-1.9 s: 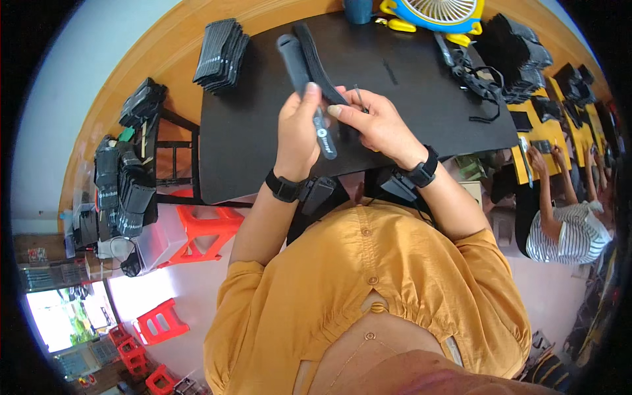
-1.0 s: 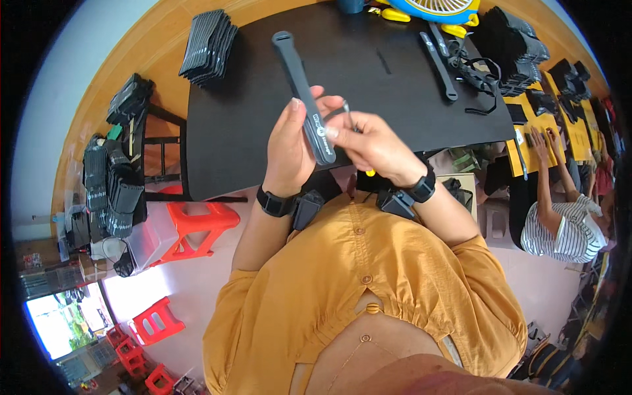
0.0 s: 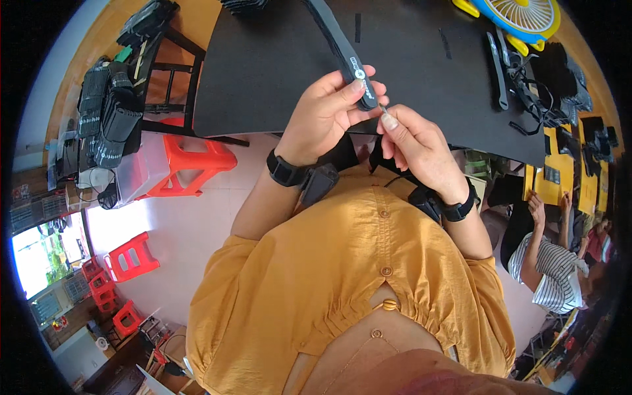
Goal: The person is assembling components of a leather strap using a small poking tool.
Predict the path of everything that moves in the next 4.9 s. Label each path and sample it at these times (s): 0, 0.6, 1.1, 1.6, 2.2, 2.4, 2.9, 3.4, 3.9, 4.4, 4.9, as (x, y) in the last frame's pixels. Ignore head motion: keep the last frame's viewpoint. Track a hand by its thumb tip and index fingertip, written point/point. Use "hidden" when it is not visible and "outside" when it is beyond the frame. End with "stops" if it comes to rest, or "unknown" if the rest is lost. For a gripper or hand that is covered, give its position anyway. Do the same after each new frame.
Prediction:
stack of black straps: (340, 46) (351, 55) (353, 57) (353, 61) (359, 61) (365, 64) (343, 73) (340, 66) (346, 71) (370, 56) (396, 105)
yellow-handled poking tool: (388, 117) (395, 134) (406, 157) (408, 161) (393, 118) (389, 117) (400, 148) (399, 146) (409, 123) (442, 94) (444, 98)
black strap with white logo: hidden hidden hidden hidden hidden hidden hidden hidden (386, 123) (397, 62) (420, 78)
left hand: (354, 80)/(370, 70) (358, 81)/(378, 77) (357, 83)/(378, 77) (361, 90)/(379, 84) (375, 94)/(370, 110) (376, 96)/(374, 118) (369, 102)/(361, 126) (361, 99)/(355, 128) (364, 121)/(350, 141) (361, 119)/(342, 130) (398, 88)/(405, 85)
right hand: (387, 117)/(383, 135) (391, 123)/(384, 144) (393, 126)/(387, 146) (393, 130)/(389, 150) (392, 123)/(382, 99) (390, 120)/(380, 99) (386, 119)/(372, 100) (382, 108)/(370, 91) (377, 113)/(373, 108) (449, 50)/(434, 48) (450, 57)/(433, 56)

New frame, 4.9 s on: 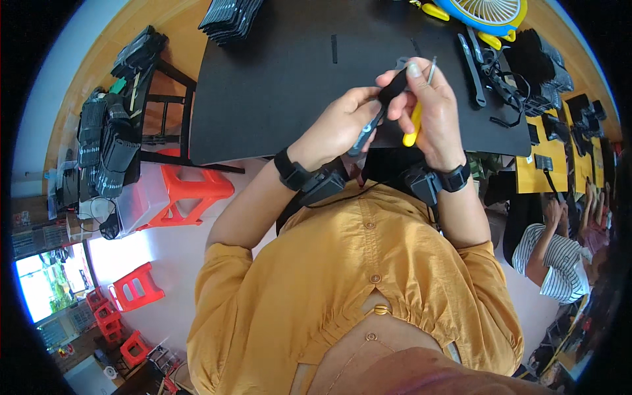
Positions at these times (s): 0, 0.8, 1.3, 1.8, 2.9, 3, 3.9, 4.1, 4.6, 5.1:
stack of black straps: (376, 118) (356, 99) (356, 99) (356, 99) (356, 99) (356, 99) (360, 69) (381, 82) (343, 90) (325, 79)
yellow-handled poking tool: (420, 104) (510, 70) (446, 34) (442, 49) (437, 53) (435, 52) (436, 125) (400, 103) (391, 119) (368, 136)
black strap with white logo: (392, 89) (463, 53) (374, 23) (370, 44) (371, 42) stops
left hand: (376, 102)/(383, 97) (338, 78)/(351, 56) (335, 36)/(343, 35) (331, 47)/(322, 54) (327, 45)/(315, 52) (326, 45)/(312, 52) (349, 102)/(339, 94) (374, 118)/(362, 101) (344, 128)/(359, 124) (325, 96)/(352, 95)
right hand: (420, 64)/(404, 65) (534, 45)/(517, 36) (426, 6)/(416, 5) (418, 42)/(418, 45) (417, 44)/(424, 51) (416, 43)/(422, 49) (382, 77)/(391, 87) (372, 80)/(367, 89) (377, 86)/(364, 92) (369, 145)/(368, 144)

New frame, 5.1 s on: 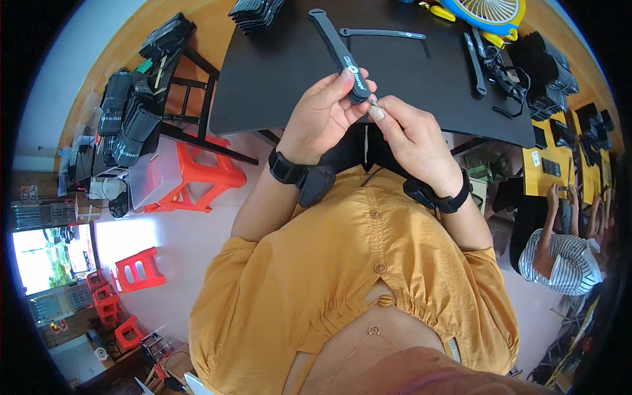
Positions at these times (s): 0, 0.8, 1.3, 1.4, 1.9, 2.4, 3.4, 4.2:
stack of black straps: (340, 53) (345, 60) (350, 59) (349, 61) (341, 66) (333, 61) (344, 59) (339, 62)
yellow-handled poking tool: (376, 107) (380, 107) hidden hidden hidden hidden (363, 94) hidden
left hand: (339, 70)/(362, 72) (349, 76)/(368, 79) (350, 68)/(368, 76) (350, 66)/(367, 79) (361, 88)/(359, 109) (349, 87)/(347, 110) (339, 89)/(346, 112) (344, 91)/(348, 114)
right hand: (377, 112)/(376, 115) (379, 111)/(380, 119) (377, 104)/(368, 84) (376, 101)/(365, 84) (374, 95)/(362, 80) (365, 85)/(357, 71) (365, 100)/(360, 113) (362, 101)/(360, 109)

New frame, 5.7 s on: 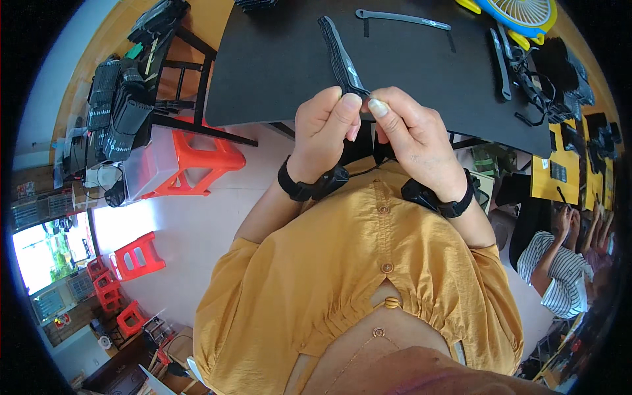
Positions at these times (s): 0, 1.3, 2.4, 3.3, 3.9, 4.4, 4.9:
stack of black straps: (341, 61) (360, 71) (370, 61) (301, 44) (293, 49) (330, 44) (367, 57)
yellow-handled poking tool: hidden (370, 101) (414, 102) (381, 105) (381, 105) hidden hidden
left hand: (354, 98)/(350, 123) (324, 80)/(342, 114) (382, 105)/(378, 79) (352, 85)/(359, 67) (356, 89)/(351, 71) (359, 82)/(362, 76) (368, 100)/(366, 118)
right hand: (378, 106)/(369, 110) (379, 111)/(370, 102) (400, 95)/(390, 78) (386, 111)/(381, 120) (387, 111)/(388, 110) (389, 111)/(374, 91) (414, 92)/(406, 75)

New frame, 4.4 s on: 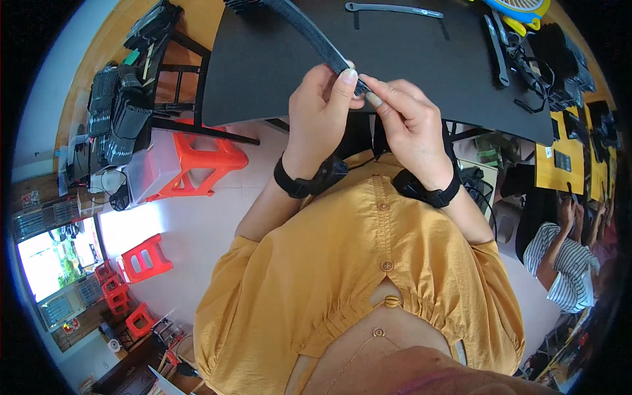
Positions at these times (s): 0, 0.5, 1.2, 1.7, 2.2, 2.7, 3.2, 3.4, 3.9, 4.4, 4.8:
stack of black straps: (316, 39) (355, 48) (346, 46) (348, 51) (392, 87) (294, 63) (306, 43) stops
yellow-handled poking tool: hidden hidden (401, 99) (402, 85) (450, 63) (545, 68) (450, 55) (463, 50) (469, 28) (466, 33) (468, 33)
black strap with white logo: hidden hidden hidden (352, 50) (412, 63) (521, 54) (417, 60) (395, 59) (396, 10) (394, 21) (396, 21)
left hand: (348, 74)/(352, 68) (359, 91)/(359, 110) (354, 83)/(363, 107) (356, 93)/(358, 118) (366, 134)/(358, 155) (297, 101)/(301, 126) (389, 75)/(392, 64) (389, 76)/(382, 83) (352, 5)/(347, 16) (347, 17)/(340, 26) (351, 15)/(342, 26)
right hand: (381, 101)/(364, 82) (405, 81)/(396, 64) (372, 92)/(372, 83) (377, 75)/(378, 68) (447, 36)/(437, 34) (559, 46)/(549, 38) (438, 40)/(417, 30) (445, 37)/(433, 34) (449, 17)/(449, 21) (446, 25)/(449, 32) (447, 25)/(450, 33)

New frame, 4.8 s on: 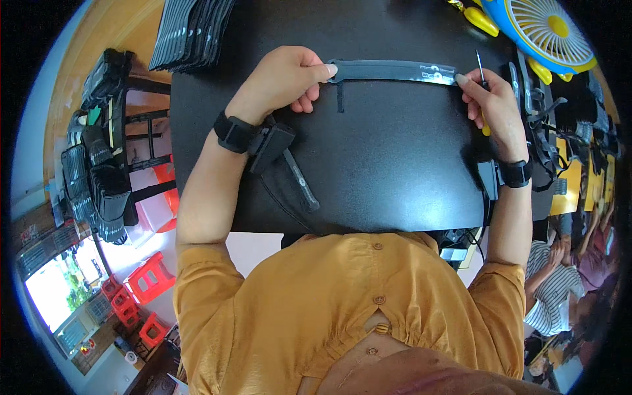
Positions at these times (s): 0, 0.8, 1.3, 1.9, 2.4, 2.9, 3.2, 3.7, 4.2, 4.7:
stack of black straps: (295, 171) (295, 171) (295, 171) (287, 164) (289, 216) (288, 223) (305, 239) (283, 242) (279, 235) (279, 235)
yellow-handled poking tool: (484, 91) (479, 86) (481, 84) (426, 179) (379, 192) (374, 235) (371, 246) (338, 223) (332, 230) (334, 226)
left hand: (332, 68)/(322, 82) (328, 69)/(314, 84) (285, 43)/(275, 72) (305, 160)/(286, 176) (311, 181)/(319, 192) (307, 182)/(323, 179) (309, 200)/(326, 195) (284, 196)/(309, 195) (281, 192)/(306, 186) (282, 192)/(308, 194)
right hand: (460, 77)/(461, 85) (456, 76)/(456, 80) (463, 68)/(461, 63) (380, 145)/(377, 131) (335, 196)/(331, 173) (336, 236)/(333, 221) (333, 243)/(330, 233) (343, 238)/(340, 225) (338, 239)/(337, 231) (341, 235)/(339, 229)

